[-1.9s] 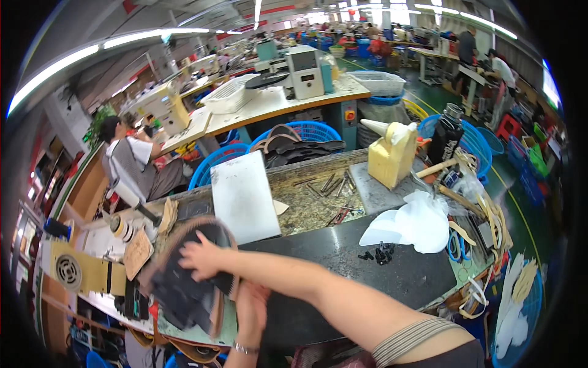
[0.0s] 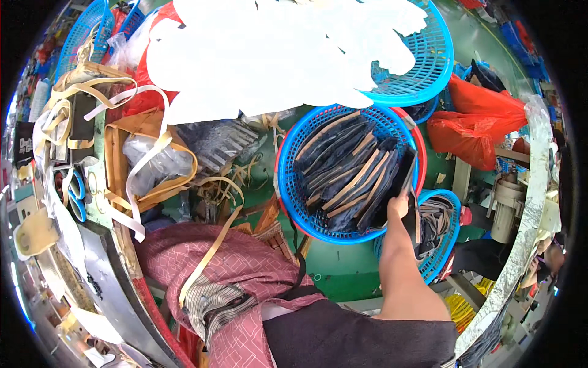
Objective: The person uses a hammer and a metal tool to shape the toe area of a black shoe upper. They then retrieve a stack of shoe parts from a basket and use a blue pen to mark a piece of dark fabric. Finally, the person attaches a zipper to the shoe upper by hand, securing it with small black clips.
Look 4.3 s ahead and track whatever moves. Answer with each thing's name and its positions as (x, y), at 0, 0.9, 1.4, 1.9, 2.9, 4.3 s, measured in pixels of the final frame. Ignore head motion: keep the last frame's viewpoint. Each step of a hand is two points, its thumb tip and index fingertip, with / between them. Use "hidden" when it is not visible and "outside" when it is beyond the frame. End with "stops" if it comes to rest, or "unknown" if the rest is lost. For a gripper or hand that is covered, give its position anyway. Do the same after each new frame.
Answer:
stack of dark fur-lined shoe parts: (390, 189) (383, 186) (386, 187) (392, 187) (377, 212) (333, 217)
right hand: (392, 198)/(403, 194) (361, 183)/(390, 180) (372, 185)/(397, 170) (394, 185)/(412, 173) (374, 191)/(389, 180) (361, 270)/(377, 237)

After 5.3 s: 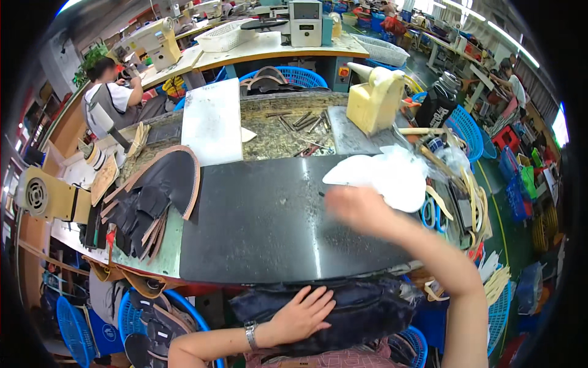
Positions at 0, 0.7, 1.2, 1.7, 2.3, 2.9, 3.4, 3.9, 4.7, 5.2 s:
stack of dark fur-lined shoe parts: (331, 313) (321, 317) (320, 320) (313, 319) (315, 321) (314, 321) (316, 323) (317, 324) (316, 324) (318, 301)
blue pen: hidden (366, 322) (369, 343) (354, 332) (355, 311) (359, 313) (356, 321) (364, 327) (363, 310) (390, 287)
left hand: (328, 326)/(332, 302) (337, 336)/(334, 313) (324, 335)/(323, 327) (320, 342)/(323, 334) (313, 308)/(318, 290) (312, 304)/(317, 290) (331, 328)/(331, 322) (328, 324)/(327, 322) (317, 303)/(319, 288) (318, 356)/(321, 330)
right hand: (332, 211)/(329, 204) (360, 327)/(358, 324) (357, 344)/(359, 340) (345, 335)/(343, 330) (345, 313)/(343, 306) (352, 314)/(348, 308) (347, 325)/(346, 318) (358, 339)/(354, 328) (355, 316)/(352, 306) (387, 290)/(379, 278)

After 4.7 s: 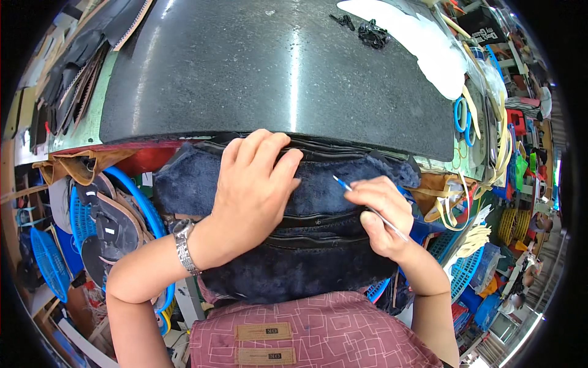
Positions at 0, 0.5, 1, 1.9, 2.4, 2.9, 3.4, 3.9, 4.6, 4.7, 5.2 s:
stack of dark fur-lined shoe parts: (289, 221) (296, 179) (296, 181) (289, 204) (294, 220) (285, 240) (289, 239) (281, 225) (290, 227) (290, 227) (292, 243)
blue pen: (369, 208) (425, 177) (403, 198) (379, 193) (452, 228) (331, 237) (391, 270) (325, 245) (353, 211) (353, 210) (352, 199)
black fur-lined boot panel with tan trim: hidden (301, 242) (313, 286) (181, 22) stops
left hand: (292, 182)/(299, 154) (290, 278)/(298, 234) (303, 269)/(307, 238) (239, 117)/(249, 58) (302, 198)/(296, 185) (274, 257)/(263, 189) (294, 256)/(324, 206) (295, 242)/(308, 191) (297, 246)/(312, 188) (297, 246)/(311, 188) (297, 269)/(324, 220)
right hand: (355, 214)/(350, 196) (422, 182)/(407, 158) (377, 233)/(389, 202) (386, 214)/(377, 192) (456, 271)/(444, 226) (325, 253)/(321, 236) (370, 296)/(373, 276) (306, 246)/(309, 236) (338, 206)/(338, 205) (339, 206)/(339, 205) (358, 196)/(347, 199)

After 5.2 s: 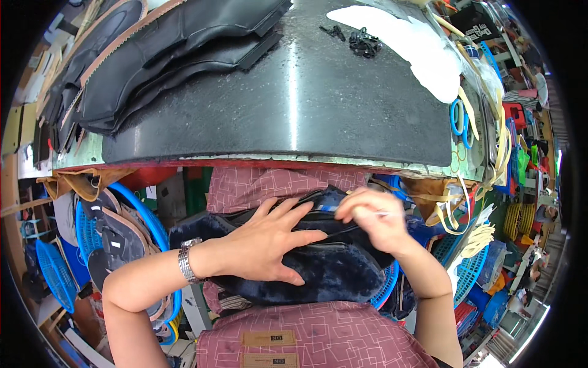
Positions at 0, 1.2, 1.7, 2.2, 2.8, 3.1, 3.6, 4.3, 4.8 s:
stack of dark fur-lined shoe parts: (294, 253) (287, 262) (288, 262) (288, 262) (292, 259) (291, 259) (295, 250) (278, 231) (305, 270)
blue pen: (349, 211) (314, 215) (314, 212) (306, 214) (340, 224) (342, 222) (392, 125) hidden hidden
black fur-lined boot panel with tan trim: (179, 41) (179, 41) (179, 41) (179, 41) (179, 41) (179, 41) (179, 41) (173, 64) (153, 51)
left hand: (299, 279)/(323, 232) (302, 286)/(313, 248) (302, 286)/(312, 248) (302, 286)/(313, 247) (303, 287)/(317, 246) (304, 286)/(316, 247) (297, 244)/(283, 188) (273, 238)/(257, 192) (286, 279)/(308, 266)
right hand: (355, 208)/(344, 210) (309, 217)/(312, 214) (310, 212)/(310, 211) (304, 217)/(306, 213) (332, 225)/(334, 223) (336, 221)/(336, 224) (378, 124)/(371, 113) (195, 58)/(192, 26) (194, 39)/outside

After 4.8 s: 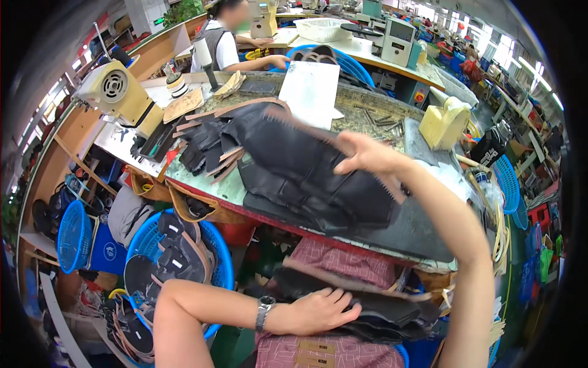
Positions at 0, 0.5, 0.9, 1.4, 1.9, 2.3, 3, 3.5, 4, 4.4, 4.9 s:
black shoe vamp with tan zigzag trim: (234, 129) (234, 129) (242, 120) (318, 151) (356, 193) (353, 194) (346, 192) (348, 199) (348, 201) (343, 194) (341, 195)
stack of dark fur-lined shoe parts: (354, 304) (357, 268) stops
black fur-lined boot panel with tan trim: (317, 166) (354, 292) (357, 288) stops
black fur-lined boot panel with tan trim: (312, 202) (312, 202) (312, 202) (351, 219) (409, 243) stops
small black zipper slider: hidden hidden hidden hidden hidden hidden hidden hidden (394, 184) (371, 221) (368, 226)
left hand: (336, 316)/(355, 305) (256, 246)/(259, 241) (252, 130)/(260, 123) (307, 170)/(318, 153) (387, 224)/(375, 218) (378, 221)/(372, 224) (361, 228)/(384, 214) (358, 236)/(362, 227) (362, 235)/(361, 231) (362, 232)/(361, 229) (364, 228)/(363, 227)
right hand: (337, 170)/(332, 140) (365, 304)/(365, 269) (354, 281)/(355, 243) (372, 237)/(368, 208) (391, 223)/(385, 216) (388, 240)/(391, 226) (366, 228)/(368, 223) (371, 232)/(373, 229) (396, 187)/(397, 180) (375, 221)/(376, 216) (367, 232)/(373, 206)

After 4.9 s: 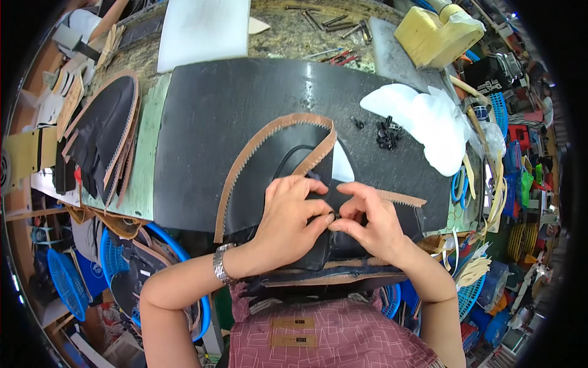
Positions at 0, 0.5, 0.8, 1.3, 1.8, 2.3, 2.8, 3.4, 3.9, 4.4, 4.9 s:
black shoe vamp with tan zigzag trim: (283, 184) (291, 177) (284, 183) (285, 178) (290, 178) (290, 175) (295, 174) (291, 176) (283, 176) (281, 175) (277, 175)
black fur-lined boot panel with tan trim: (331, 286) (327, 286) (386, 232) (374, 245) (373, 255) (372, 257) (372, 255) (371, 252) (370, 252) stops
small black zipper slider: (334, 217) (334, 217) (335, 217) (336, 217) (327, 201) (324, 206) (325, 208) (328, 213) (323, 207) (321, 219) (324, 218)
left hand: (329, 220)/(326, 215) (341, 218)/(338, 215) (325, 210)/(318, 216) (331, 218)/(327, 218) (327, 190)/(322, 198) (326, 194)/(317, 201) (327, 200)/(319, 202) (326, 206)/(317, 207) (324, 194)/(318, 197) stops
right hand: (334, 225)/(340, 188) (295, 298)/(289, 278) (394, 207)/(392, 196) (347, 218)/(352, 198) (344, 241)/(349, 235) (342, 237)/(350, 233) (342, 240)/(355, 235) (339, 230)/(348, 225) (335, 228)/(330, 216) (334, 231)/(333, 221) (335, 230)/(334, 221)

